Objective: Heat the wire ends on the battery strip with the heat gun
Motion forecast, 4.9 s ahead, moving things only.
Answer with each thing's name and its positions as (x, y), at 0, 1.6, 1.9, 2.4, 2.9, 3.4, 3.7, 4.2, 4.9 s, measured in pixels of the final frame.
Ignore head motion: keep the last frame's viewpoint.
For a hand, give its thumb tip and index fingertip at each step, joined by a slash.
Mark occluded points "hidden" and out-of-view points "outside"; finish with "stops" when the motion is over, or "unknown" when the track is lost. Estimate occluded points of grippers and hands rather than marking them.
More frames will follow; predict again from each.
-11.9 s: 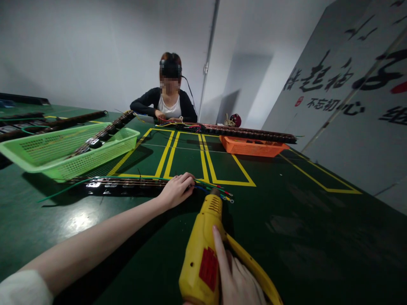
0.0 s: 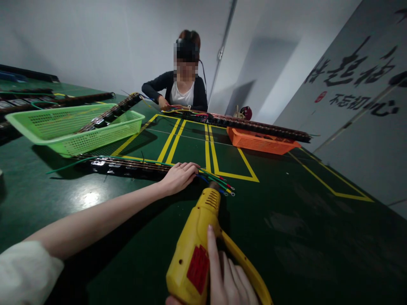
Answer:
yellow heat gun: hidden (207, 248) (192, 241) (205, 249) (238, 250) (235, 245) (218, 239) (190, 229) (224, 241)
left hand: (196, 175)/(196, 174) (196, 175)/(195, 174) (196, 175)/(196, 174) (196, 176)/(198, 175) (207, 170)/(208, 169) (209, 173)/(209, 176) (209, 175)/(208, 180) (214, 168)/(210, 173) (214, 167)/(208, 177)

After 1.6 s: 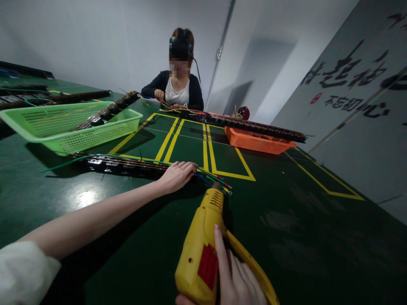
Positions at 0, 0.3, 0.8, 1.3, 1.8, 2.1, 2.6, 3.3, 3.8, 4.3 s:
yellow heat gun: (204, 245) (189, 238) (202, 246) (234, 247) (231, 241) (214, 236) (187, 227) (220, 238) (197, 228) (186, 225)
left hand: (194, 174)/(193, 173) (194, 174)/(194, 173) (193, 175)/(195, 173) (205, 169)/(205, 168) (206, 172)/(207, 175) (207, 174)/(205, 179) (212, 167)/(208, 172) stops
right hand: (176, 288)/(219, 227) (162, 286)/(206, 220) (177, 304)/(219, 228) (223, 291)/(252, 231) (215, 279)/(249, 229) (194, 278)/(231, 223) (156, 276)/(200, 213) (197, 289)/(237, 227) (166, 274)/(212, 215) (154, 278)/(201, 210)

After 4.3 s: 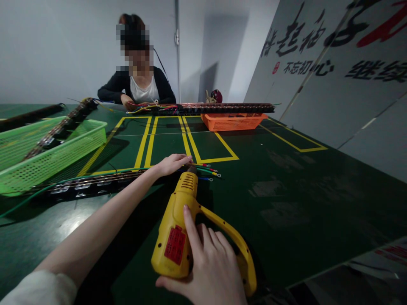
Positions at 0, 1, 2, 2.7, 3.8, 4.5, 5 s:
yellow heat gun: (179, 224) (186, 222) (211, 223) (176, 223) (196, 220) (163, 220) (200, 212)
left hand: (192, 156)/(191, 166) (192, 156)/(191, 167) (188, 163)/(188, 163) (185, 163)/(187, 162) (180, 164)/(179, 164) (177, 159)/(179, 162) (177, 160)/(178, 163)
right hand: (159, 286)/(189, 204) (166, 274)/(197, 204) (200, 270)/(225, 207) (157, 277)/(187, 205) (180, 270)/(208, 206) (140, 285)/(173, 203) (185, 256)/(212, 199)

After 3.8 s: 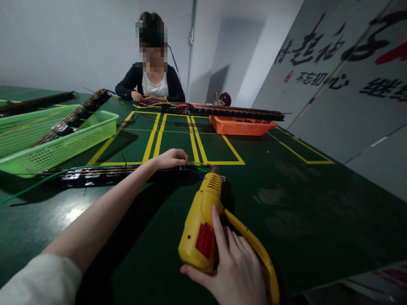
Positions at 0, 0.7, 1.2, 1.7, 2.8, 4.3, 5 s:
yellow heat gun: (203, 220) (171, 217) (207, 213) (186, 216) (197, 212) (165, 215) (210, 210)
left hand: (188, 163)/(187, 163) (186, 158)/(186, 161) (186, 159)/(186, 162) (184, 157)/(188, 160) (185, 154)/(188, 155) stops
right hand: (184, 268)/(217, 208) (146, 277)/(183, 201) (189, 255)/(220, 202) (164, 265)/(199, 202) (185, 261)/(207, 201) (147, 274)/(173, 202) (195, 252)/(222, 202)

